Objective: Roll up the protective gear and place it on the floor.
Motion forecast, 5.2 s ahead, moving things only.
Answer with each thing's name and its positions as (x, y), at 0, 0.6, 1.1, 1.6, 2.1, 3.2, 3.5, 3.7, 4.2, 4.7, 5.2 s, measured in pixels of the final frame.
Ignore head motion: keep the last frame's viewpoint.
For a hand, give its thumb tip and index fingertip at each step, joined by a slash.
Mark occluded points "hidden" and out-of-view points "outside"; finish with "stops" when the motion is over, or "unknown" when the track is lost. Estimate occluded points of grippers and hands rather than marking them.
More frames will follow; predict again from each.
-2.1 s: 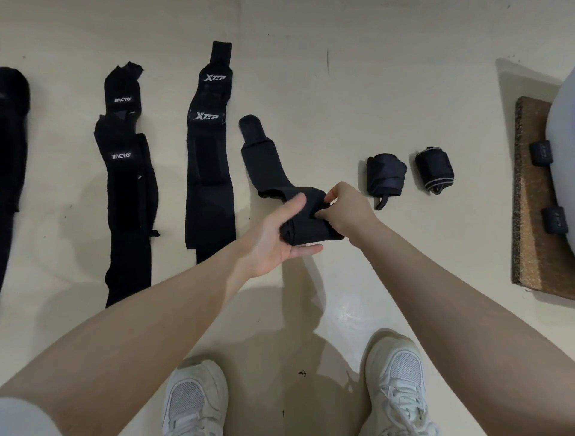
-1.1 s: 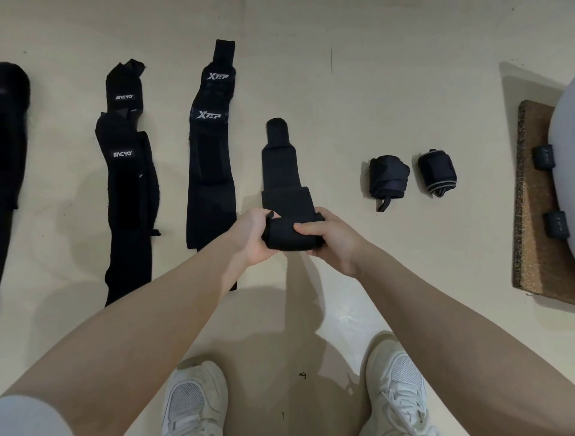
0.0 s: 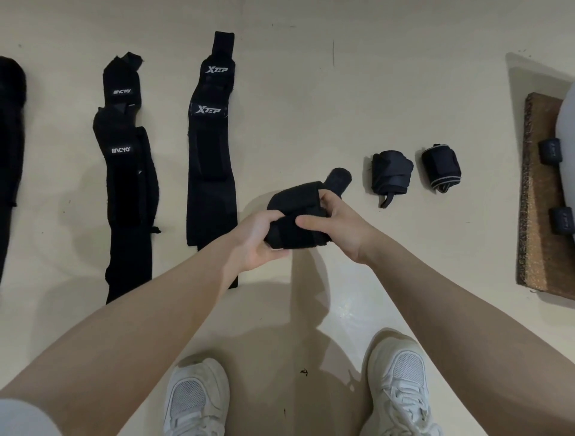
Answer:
black wrist wrap with yellow XUEYING logo: (299, 212) (309, 222) (303, 208) (314, 213) (326, 195) (311, 212) (310, 216) (298, 203) (288, 202) (307, 171) (311, 174)
left hand: (289, 222)/(299, 216) (306, 219)/(307, 203) (294, 214)/(302, 206) (315, 228)/(309, 195) (317, 213)/(317, 199) (312, 214)/(310, 204) (310, 215)/(303, 203) (295, 183)/(294, 187) (283, 180)/(290, 193) (324, 166)/(304, 162) (319, 156)/(310, 159)
right hand: (298, 220)/(300, 201) (318, 197)/(304, 201) (298, 209)/(291, 194) (310, 200)/(302, 196) (321, 197)/(313, 188) (308, 202)/(298, 204) (320, 177)/(316, 179) (299, 178)/(291, 175) (295, 223)/(296, 184) (307, 194)/(310, 168) (324, 166)/(326, 172)

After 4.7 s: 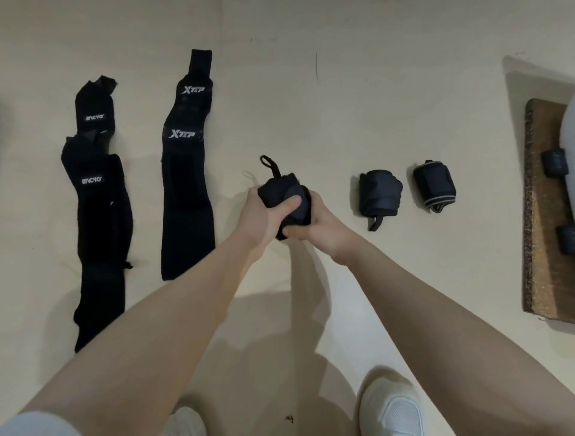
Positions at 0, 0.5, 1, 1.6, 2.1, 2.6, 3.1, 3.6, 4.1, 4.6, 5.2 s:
black wrist wrap with yellow XUEYING logo: (286, 200) (295, 196) (299, 188) stops
black XTEP wrist wraps: (186, 180) (186, 180) (186, 180) (195, 195) (204, 192) (190, 205) (174, 211) (158, 218) (185, 219) (182, 223) (194, 229)
left hand: (300, 197)/(281, 190) (299, 181)/(292, 183) (211, 215)/(198, 198) (199, 253)/(205, 246) (208, 222)/(230, 231) (199, 260)/(210, 247) (163, 243)/(162, 225) (151, 266)/(160, 239) (159, 242)/(175, 219) (156, 259)/(165, 237) (160, 240)/(178, 236)
right hand: (283, 229)/(287, 199) (306, 190)/(310, 196) (286, 200)/(273, 201) (217, 250)/(217, 251) (225, 247)/(209, 233) (218, 260)/(209, 231) (210, 286)/(205, 280) (184, 289)/(176, 284) (183, 247)/(183, 247) (179, 287)/(163, 263) (175, 245)/(194, 218)

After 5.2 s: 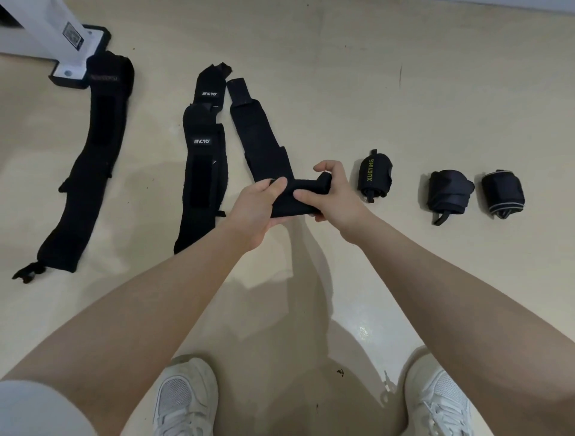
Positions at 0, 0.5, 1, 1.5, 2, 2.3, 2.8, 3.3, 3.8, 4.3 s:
black XTEP wrist wraps: (287, 189) (282, 185) (292, 187) (308, 171) (299, 159) (302, 166) (321, 177) (310, 177) (311, 184) (318, 180)
left hand: (283, 183)/(293, 184) (286, 203)/(293, 194) (291, 205)/(294, 180) (305, 183)/(313, 170) (291, 175)/(299, 163) (308, 180)/(303, 163) (318, 197)/(321, 195) (302, 198)/(305, 198) (296, 161)/(310, 182) (315, 188)/(321, 166)
right hand: (297, 187)/(313, 169) (300, 203)/(299, 199) (306, 197)/(334, 169) (317, 178)/(318, 165) (314, 159)/(317, 155) (325, 177)/(322, 168) (333, 191)/(323, 170) (318, 176)/(309, 166) (316, 188)/(307, 180) (318, 203)/(316, 206)

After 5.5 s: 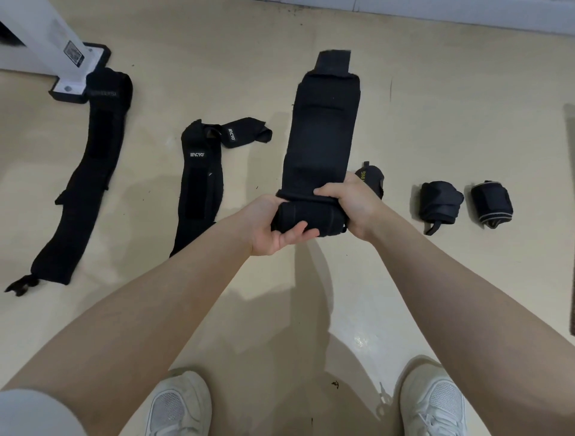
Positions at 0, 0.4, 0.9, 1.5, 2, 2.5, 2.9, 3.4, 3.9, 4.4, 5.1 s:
black XTEP wrist wraps: (314, 180) (325, 189) (309, 180) (305, 197) (317, 192) (308, 189) (304, 193) (311, 204) (306, 193) (308, 193) (298, 194)
left hand: (301, 207)/(313, 211) (313, 191)/(316, 191) (292, 179)/(298, 191) (297, 192)/(296, 193) (317, 217)/(311, 182) (304, 187)/(302, 173) (299, 171)/(302, 184) (304, 193)/(308, 173) (299, 185)/(303, 174) (299, 192)/(304, 178) (295, 175)/(293, 171)
right hand: (314, 190)/(306, 176) (315, 192)/(310, 179) (294, 197)/(296, 175) (302, 188)/(302, 176) (318, 194)/(311, 194) (313, 174)/(303, 162) (303, 187)/(303, 166) (312, 188)/(306, 193) (307, 183)/(298, 175) (307, 182)/(305, 170) (321, 162)/(317, 159)

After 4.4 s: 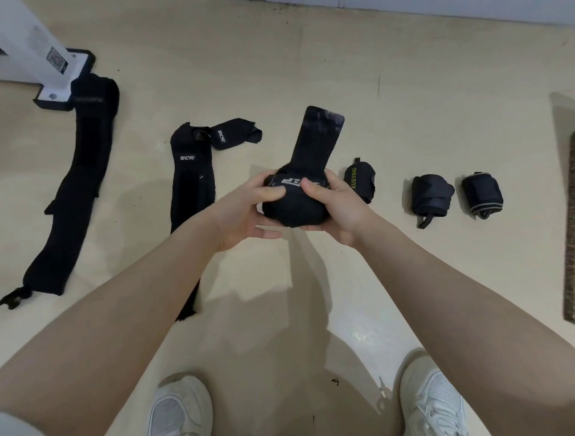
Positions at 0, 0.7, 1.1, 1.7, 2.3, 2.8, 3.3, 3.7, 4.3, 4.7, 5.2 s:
black XTEP wrist wraps: (298, 192) (288, 194) (272, 193) (285, 201) (292, 179) (293, 172) stops
black wrist wraps with small white logo: (192, 188) (192, 188) (192, 188) (192, 188) (192, 188) (192, 188) (192, 188) (194, 202) (194, 202) (190, 197) (206, 198)
left hand: (288, 192)/(293, 178) (284, 175)/(282, 171) (266, 168)/(287, 174) (293, 212)/(274, 158) (290, 190)/(292, 175) (289, 181)/(278, 162) (181, 224)/(162, 214) (189, 218)/(195, 230) (186, 229)/(186, 224) (180, 231)/(170, 202) (203, 240)/(207, 207)
right hand: (296, 181)/(294, 170) (309, 161)/(305, 159) (283, 194)/(273, 183) (283, 237)/(286, 179) (286, 194)/(308, 173) (308, 188)/(309, 168) (240, 225)/(233, 223) (206, 231)/(216, 216) (216, 231)/(211, 228) (215, 216)/(221, 205) (210, 206)/(224, 210)

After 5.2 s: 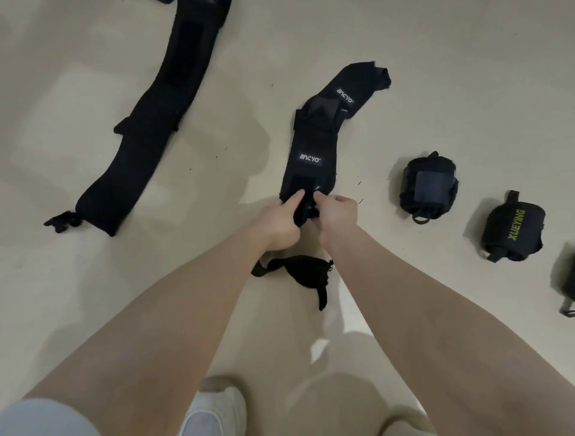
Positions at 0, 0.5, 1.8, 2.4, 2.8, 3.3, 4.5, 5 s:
black wrist wraps with small white logo: (308, 180) (324, 185) (349, 184) (362, 186) (356, 192) (358, 196) (324, 191) (322, 203)
left hand: (288, 231)/(301, 188) (322, 183)/(332, 183) (371, 234)/(370, 227) (376, 241)/(394, 235) (385, 250)/(394, 245) (368, 255)/(381, 244) (334, 255)/(323, 233) (322, 263)/(326, 231)
right hand: (310, 192)/(319, 199) (324, 168)/(306, 178) (376, 220)/(389, 197) (402, 241)/(402, 249) (385, 244)/(399, 236) (388, 252)/(411, 260) (339, 173)/(329, 168) (329, 221)/(320, 194)

